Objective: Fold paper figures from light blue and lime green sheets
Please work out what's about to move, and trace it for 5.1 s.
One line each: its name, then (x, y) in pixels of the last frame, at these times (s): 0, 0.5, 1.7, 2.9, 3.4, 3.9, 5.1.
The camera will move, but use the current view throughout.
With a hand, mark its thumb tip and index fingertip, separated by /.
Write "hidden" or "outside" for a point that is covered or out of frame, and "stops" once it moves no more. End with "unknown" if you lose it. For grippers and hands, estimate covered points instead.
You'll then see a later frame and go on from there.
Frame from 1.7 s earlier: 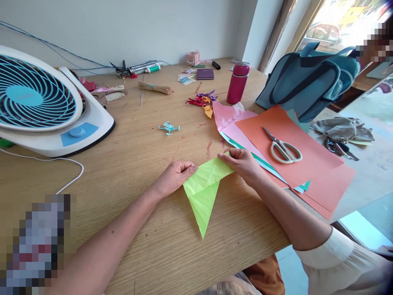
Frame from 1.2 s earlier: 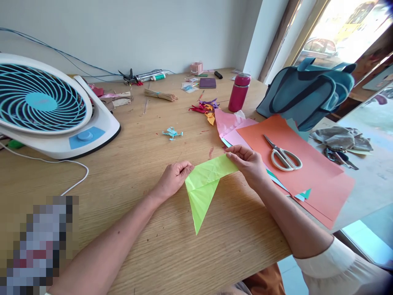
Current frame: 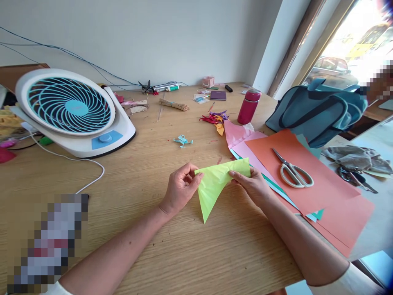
lime green folded paper: (214, 182) (212, 182) (200, 178) (192, 161) (194, 159) (195, 159) (207, 162)
left hand: (203, 173)/(198, 179) (196, 169)/(194, 180) (198, 167)/(194, 168) (208, 174)/(206, 175) (206, 172)/(205, 174) (207, 174)/(207, 179) (217, 186)/(211, 184)
right hand: (230, 173)/(232, 176) (231, 171)/(229, 173) (224, 175)/(232, 185) (219, 181)/(226, 192) (217, 188)/(227, 197) (220, 186)/(225, 192) (218, 192)/(229, 196)

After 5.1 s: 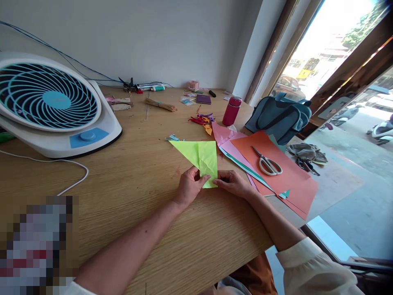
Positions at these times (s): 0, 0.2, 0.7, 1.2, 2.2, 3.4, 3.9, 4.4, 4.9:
lime green folded paper: (201, 157) (200, 158) (196, 157) (190, 156) (176, 150) (173, 151) (176, 151) (173, 157) (173, 155)
white-handled scissors: (266, 162) (266, 162) (266, 162) (264, 161) (226, 180) (227, 184) (226, 181) (225, 183) (225, 185)
left hand: (212, 177)/(206, 176) (210, 175)/(204, 178) (207, 171)/(200, 179) (204, 168)/(202, 172) (181, 156)/(183, 160) (178, 155)/(179, 161) (183, 157)/(184, 159) (194, 161)/(191, 162) (196, 162)/(196, 159)
right hand: (213, 182)/(221, 186) (213, 183)/(223, 186) (225, 169)/(227, 174) (264, 163)/(268, 163) (227, 175)/(219, 189) (226, 179)/(219, 196) (226, 177)/(218, 192) (225, 179)/(217, 195) (225, 182)/(216, 197)

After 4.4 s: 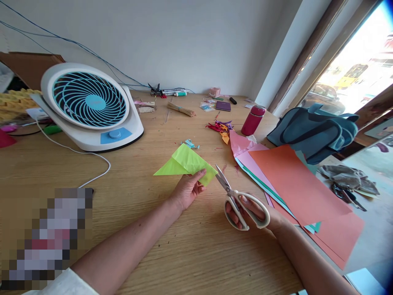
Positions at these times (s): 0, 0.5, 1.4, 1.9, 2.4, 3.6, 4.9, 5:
lime green folded paper: (187, 163) (186, 161) (182, 157) (182, 155) hidden (188, 154) (193, 158) (193, 159)
right hand: (239, 196)/(228, 212) (239, 200)/(227, 214) (232, 203)/(230, 212) (239, 201)/(228, 213) stops

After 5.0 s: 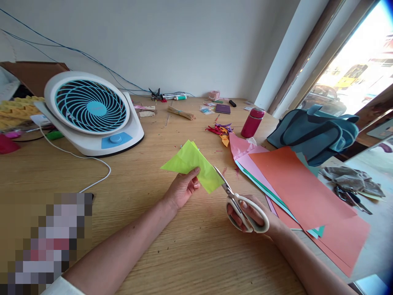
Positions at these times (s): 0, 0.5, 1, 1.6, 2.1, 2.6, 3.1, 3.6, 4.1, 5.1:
lime green folded paper: (193, 162) (192, 162) (195, 164) (195, 165) (197, 166) (197, 167) (200, 168) (202, 170) (203, 170) (206, 173)
left hand: (200, 170)/(194, 170) (200, 169)/(194, 169) (202, 171)/(197, 170) (202, 171)/(198, 170) (205, 174)/(200, 172) (206, 174)/(201, 173) (208, 176)/(203, 176) (210, 179)/(204, 179) (211, 179)/(204, 180) (215, 182)/(210, 182)

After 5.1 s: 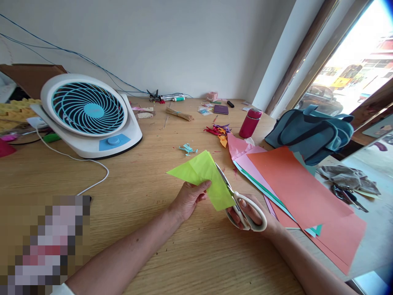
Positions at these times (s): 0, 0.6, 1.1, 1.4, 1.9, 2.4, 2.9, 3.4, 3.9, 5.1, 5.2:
lime green folded paper: (204, 174) (206, 175) (208, 174) (188, 161) (213, 178) (223, 179) (214, 206) (221, 207) (220, 208) (213, 203) (212, 201)
white-handled scissors: (239, 202) (240, 202) (241, 201) (240, 205) (250, 183) (252, 181) (238, 198) (242, 190) (246, 188) (249, 187) (251, 184)
left hand: (213, 183)/(208, 183) (215, 185)/(210, 184) (212, 183)/(209, 185) (194, 168)/(191, 172) (218, 188)/(216, 191) (196, 165)/(195, 170) (217, 195)/(213, 196) (222, 191)/(222, 195) (222, 189)/(219, 196) (215, 184)/(212, 188) (213, 181)/(209, 186)
right hand: (239, 201)/(232, 214) (239, 201)/(238, 221) (241, 200)/(237, 218) (242, 206)/(232, 216) (237, 192)/(239, 181) (239, 192)/(244, 185) (233, 209)/(234, 205) (230, 204)/(234, 193) (233, 201)/(236, 192) (236, 198)/(238, 188) (237, 196)/(240, 187)

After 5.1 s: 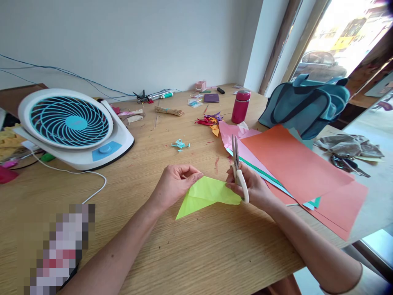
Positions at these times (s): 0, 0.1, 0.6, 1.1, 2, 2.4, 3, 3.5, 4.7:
lime green folded paper: (205, 193) (204, 192) (206, 171) (208, 179) (191, 169) (185, 166) (188, 167) (185, 163) (185, 162)
white-handled scissors: (239, 172) (242, 169) (252, 161) (234, 170) (234, 179) (228, 196) (228, 193) stops
left hand: (204, 175)/(202, 180) (201, 173)/(199, 178) (196, 170)/(197, 175) (223, 203)/(227, 206) (189, 161)/(191, 161) (180, 159)/(185, 158) (195, 171)/(193, 158) (193, 165)/(190, 154) (192, 167)/(188, 154)
right hand: (227, 185)/(230, 176) (228, 183)/(231, 174) (233, 172)/(239, 167) (221, 184)/(227, 176) (236, 181)/(225, 188) (229, 195)/(220, 211) (230, 189)/(218, 206) (228, 189)/(221, 202) (225, 192)/(222, 204)

